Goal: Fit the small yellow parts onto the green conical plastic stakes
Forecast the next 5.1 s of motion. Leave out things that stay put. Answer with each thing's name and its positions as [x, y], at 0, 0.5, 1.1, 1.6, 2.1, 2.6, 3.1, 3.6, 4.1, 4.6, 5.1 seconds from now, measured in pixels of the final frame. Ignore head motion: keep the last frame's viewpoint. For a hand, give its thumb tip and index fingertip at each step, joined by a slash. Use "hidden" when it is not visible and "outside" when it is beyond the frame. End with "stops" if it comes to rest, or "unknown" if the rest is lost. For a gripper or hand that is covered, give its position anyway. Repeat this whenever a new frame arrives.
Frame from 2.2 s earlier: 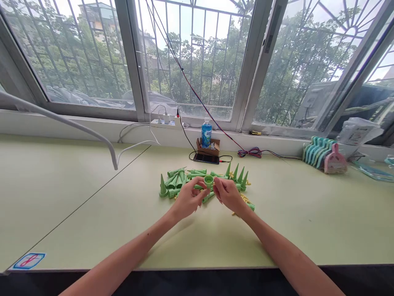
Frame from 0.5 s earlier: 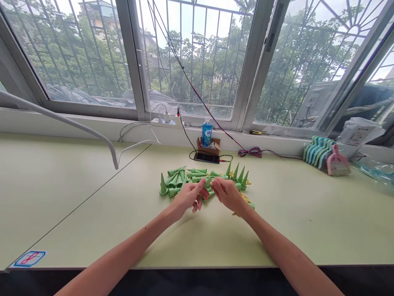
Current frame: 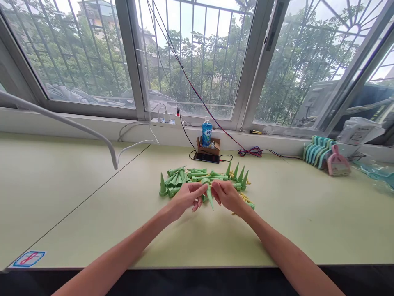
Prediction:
green conical plastic stake: [208, 190] [209, 182] [206, 184] [206, 186] [206, 184] [209, 181] [207, 188] [210, 192] [209, 182] [206, 186] [208, 186]
left hand: [210, 186]/[204, 197] [212, 188]/[209, 183] [205, 177]/[208, 195] [206, 177]/[205, 193] [209, 186]/[206, 194] [211, 190]/[208, 183] [209, 180]/[205, 197] [213, 191]/[207, 197] [213, 189]/[210, 184] [205, 176]/[208, 197] [210, 187]/[207, 196]

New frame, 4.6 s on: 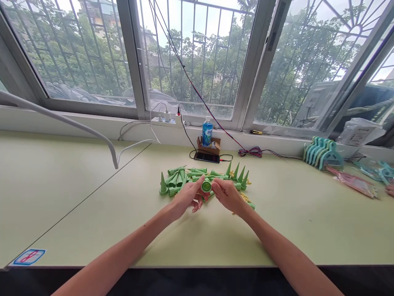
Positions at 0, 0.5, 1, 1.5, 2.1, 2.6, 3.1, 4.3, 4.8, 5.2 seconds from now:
small yellow plastic valve: hidden hidden hidden [210, 185] [210, 188] [209, 191] stops
left hand: [206, 175]/[208, 197] [211, 187]/[207, 195] [212, 189]/[210, 190] [209, 184]/[211, 183] [208, 183]/[210, 190] [207, 184]/[204, 198] [209, 186]/[205, 200] [210, 185]/[208, 195] stops
right hand: [212, 182]/[216, 195] [212, 182]/[219, 198] [212, 178]/[218, 199] [208, 185]/[219, 194] [209, 188]/[220, 196] [206, 194]/[217, 200] [207, 196]/[213, 202] [202, 197]/[215, 204] stops

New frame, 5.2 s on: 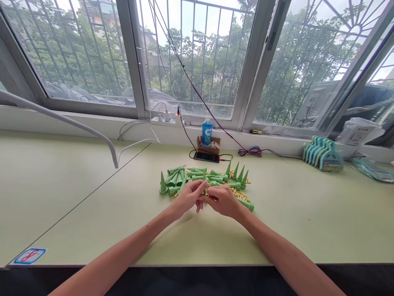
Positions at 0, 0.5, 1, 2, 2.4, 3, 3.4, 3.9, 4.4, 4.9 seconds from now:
green conical plastic stake: [204, 184] [204, 189] [196, 191] [195, 197] [195, 197] hidden hidden hidden hidden hidden
small yellow plastic valve: [207, 193] [209, 194] [202, 198] stops
small yellow plastic screw: hidden hidden hidden hidden [214, 191] [208, 187] [208, 189] [207, 186] [207, 184] [209, 183]
left hand: [209, 184]/[206, 194] [210, 186]/[202, 196] [200, 188]/[199, 180] [200, 184]/[200, 184] [204, 187]/[204, 185] [210, 196]/[209, 194] [207, 192]/[208, 195] [203, 190]/[208, 190] [205, 188]/[206, 188] [203, 186]/[204, 187]
right hand: [201, 197]/[215, 204] [218, 178]/[229, 189] [216, 174]/[227, 182] [217, 193]/[221, 194] [217, 193]/[220, 197] [209, 187]/[209, 191] [209, 186]/[208, 189] [208, 186]/[207, 187] [210, 185]/[209, 186] [210, 184]/[210, 186]

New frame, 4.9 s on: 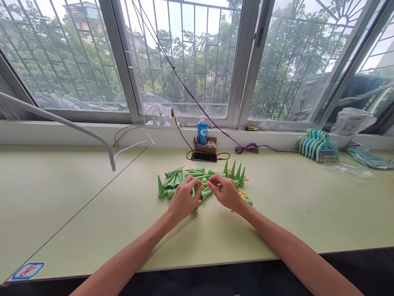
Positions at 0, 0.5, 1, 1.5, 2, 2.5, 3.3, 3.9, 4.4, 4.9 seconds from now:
green conical plastic stake: hidden hidden hidden [197, 199] [195, 191] [193, 182] [193, 181] [199, 181] stops
small yellow plastic valve: [200, 201] [200, 201] [200, 201] [201, 200] [200, 195] [199, 189] [201, 187] [204, 183] stops
left hand: [202, 186]/[203, 188] [201, 192]/[200, 197] [201, 192]/[198, 200] [200, 191]/[197, 202] [198, 189]/[200, 190] [194, 184]/[199, 183] [197, 184]/[201, 182] [206, 192]/[207, 177] stops

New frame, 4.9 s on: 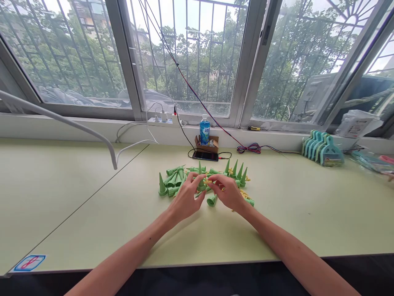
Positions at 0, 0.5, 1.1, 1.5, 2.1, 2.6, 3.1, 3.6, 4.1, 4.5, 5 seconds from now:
right hand: [209, 183]/[207, 182] [209, 183]/[207, 183] [210, 182]/[207, 183] [210, 183]/[207, 183] [210, 181]/[210, 186] [208, 185]/[206, 182] [208, 184]/[210, 188] [208, 184]/[209, 185] [208, 184]/[208, 188] [209, 182]/[214, 193] [207, 186]/[208, 187]

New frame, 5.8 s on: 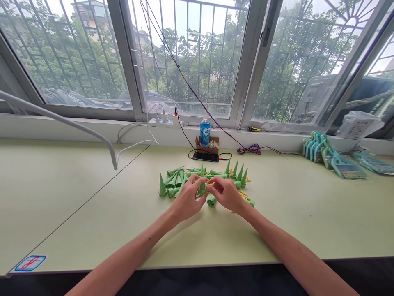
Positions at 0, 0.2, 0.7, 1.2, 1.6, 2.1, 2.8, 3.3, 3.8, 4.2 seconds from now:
right hand: [208, 187]/[208, 187] [208, 186]/[210, 191] [209, 184]/[214, 193] [208, 185]/[215, 194] [208, 187]/[208, 188] [208, 185]/[212, 193] [208, 185]/[214, 195] [208, 187]/[209, 190] [208, 184]/[217, 195] [208, 187]/[209, 191]

